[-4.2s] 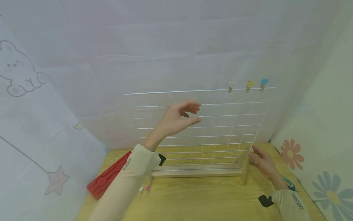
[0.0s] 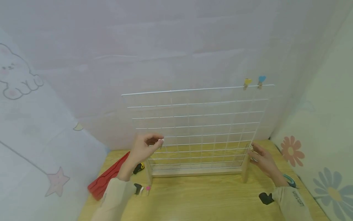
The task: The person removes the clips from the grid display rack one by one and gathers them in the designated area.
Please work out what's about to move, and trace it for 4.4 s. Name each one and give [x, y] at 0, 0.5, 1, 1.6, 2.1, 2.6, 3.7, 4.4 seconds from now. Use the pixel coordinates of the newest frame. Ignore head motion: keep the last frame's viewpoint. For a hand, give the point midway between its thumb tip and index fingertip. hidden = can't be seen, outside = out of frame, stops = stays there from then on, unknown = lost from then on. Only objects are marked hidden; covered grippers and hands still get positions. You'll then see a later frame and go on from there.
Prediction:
pale pink heart clip: [162, 142] [158, 162] [150, 181] [145, 196] [143, 200] [143, 201] [142, 201] hidden
left hand: [159, 141] [155, 161] [147, 179] [141, 196] [141, 198] [140, 199] [134, 190] [173, 164]

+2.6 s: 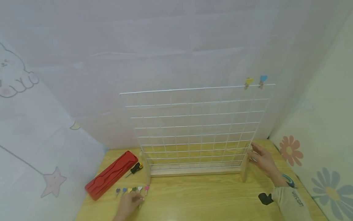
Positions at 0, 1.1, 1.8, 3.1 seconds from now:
left hand: [139, 199] [133, 190] [172, 164] [232, 99]

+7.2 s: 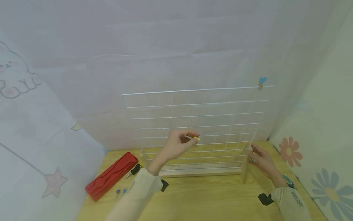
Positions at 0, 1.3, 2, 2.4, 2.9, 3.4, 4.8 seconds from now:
yellow heart clip: [196, 140] [162, 173] [146, 189] [139, 195] [135, 201] stops
left hand: [194, 139] [160, 172] [143, 186] [136, 193] [132, 198] [131, 199] [137, 160]

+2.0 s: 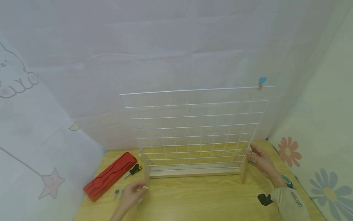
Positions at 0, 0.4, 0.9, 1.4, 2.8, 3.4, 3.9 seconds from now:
yellow heart clip: [145, 189] [137, 195] [134, 201] [134, 202] [133, 203] hidden hidden
left hand: [142, 186] [134, 193] [130, 199] [130, 200] [136, 161] [169, 136] [205, 115]

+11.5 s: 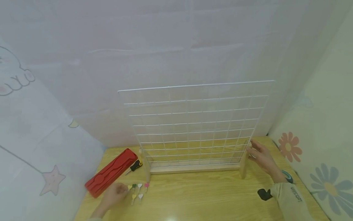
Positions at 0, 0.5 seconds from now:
left hand: [123, 191] [120, 198]

